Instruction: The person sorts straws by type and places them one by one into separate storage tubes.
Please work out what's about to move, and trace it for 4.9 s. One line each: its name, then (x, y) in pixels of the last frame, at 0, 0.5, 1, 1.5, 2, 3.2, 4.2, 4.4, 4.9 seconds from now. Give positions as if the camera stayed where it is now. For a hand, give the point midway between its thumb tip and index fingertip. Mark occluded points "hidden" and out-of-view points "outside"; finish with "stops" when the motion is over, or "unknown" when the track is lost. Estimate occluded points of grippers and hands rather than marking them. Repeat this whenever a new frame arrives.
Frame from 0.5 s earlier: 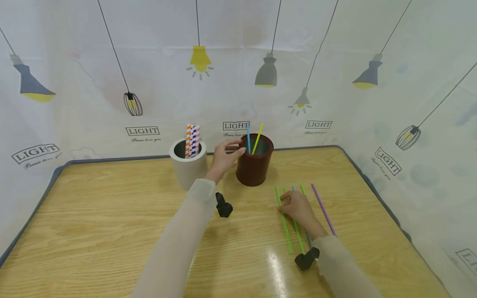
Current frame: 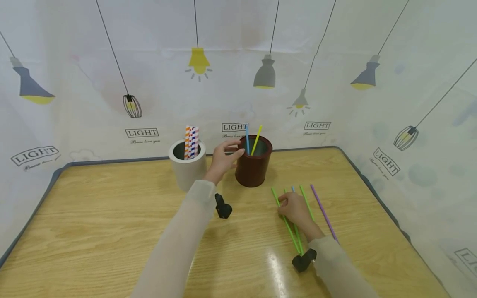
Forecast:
green plastic straw: (285, 219) (286, 214) (283, 198) (283, 164) (281, 128) (278, 130) (262, 143) (256, 147) (256, 147)
right hand: (278, 202) (279, 196) (278, 180) (282, 150) (283, 120) (281, 121) (267, 134) stops

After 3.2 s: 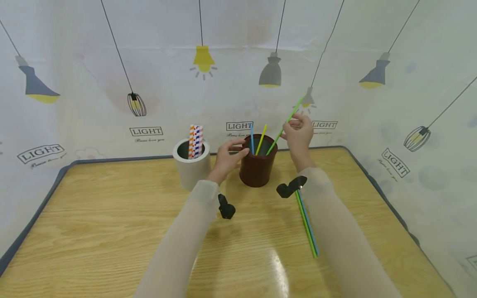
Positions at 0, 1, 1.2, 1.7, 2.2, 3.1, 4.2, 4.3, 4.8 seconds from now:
green plastic straw: (283, 130) (267, 143) (261, 147) stops
right hand: (287, 121) (272, 134) (272, 134) (273, 135) (278, 148) (295, 186) (294, 197) (294, 197) (291, 200)

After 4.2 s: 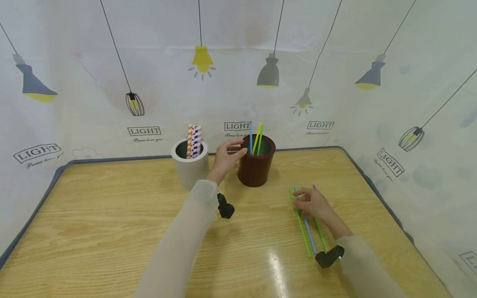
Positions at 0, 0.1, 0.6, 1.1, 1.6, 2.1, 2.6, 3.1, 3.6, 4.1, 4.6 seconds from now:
green plastic straw: (300, 223) (299, 223) (295, 223) (292, 222) (293, 221) (292, 214) (285, 201) (280, 179) (275, 148) (272, 127) (276, 117)
right hand: (292, 197) (292, 196) (288, 199) (284, 201) (285, 201) (285, 193) (279, 181) (280, 158) (277, 131) (275, 113) (279, 105)

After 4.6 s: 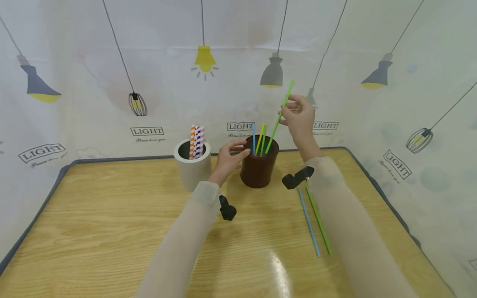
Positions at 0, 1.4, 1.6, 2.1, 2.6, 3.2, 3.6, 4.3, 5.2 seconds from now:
green plastic straw: (279, 118) (270, 136) (269, 136) (270, 137) (263, 146) stops
right hand: (283, 105) (270, 127) (270, 127) (270, 128) (271, 129) (280, 141) (288, 157) (300, 180) (299, 189)

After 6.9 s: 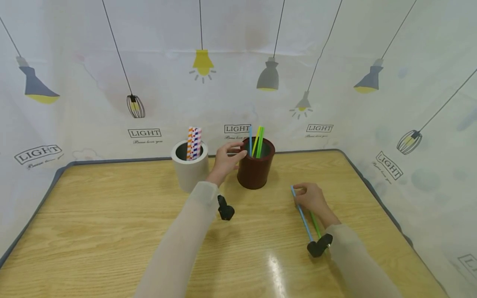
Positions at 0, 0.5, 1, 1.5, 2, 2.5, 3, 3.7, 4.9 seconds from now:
blue plastic straw: (303, 219) (302, 205) (296, 186) (287, 159) (279, 133) (278, 116) (275, 128) (269, 141) (263, 147)
right hand: (293, 191) (292, 175) (287, 157) (282, 130) (282, 108) (287, 95) (283, 109) (274, 122) (266, 131)

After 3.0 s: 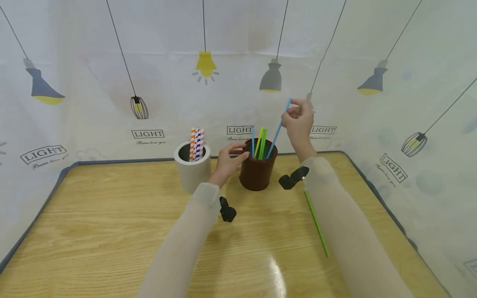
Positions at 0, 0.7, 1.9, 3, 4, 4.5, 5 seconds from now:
blue plastic straw: (278, 130) (271, 143) (266, 148) stops
right hand: (286, 110) (276, 124) (269, 132) (267, 132) (272, 135) (289, 149) (300, 170)

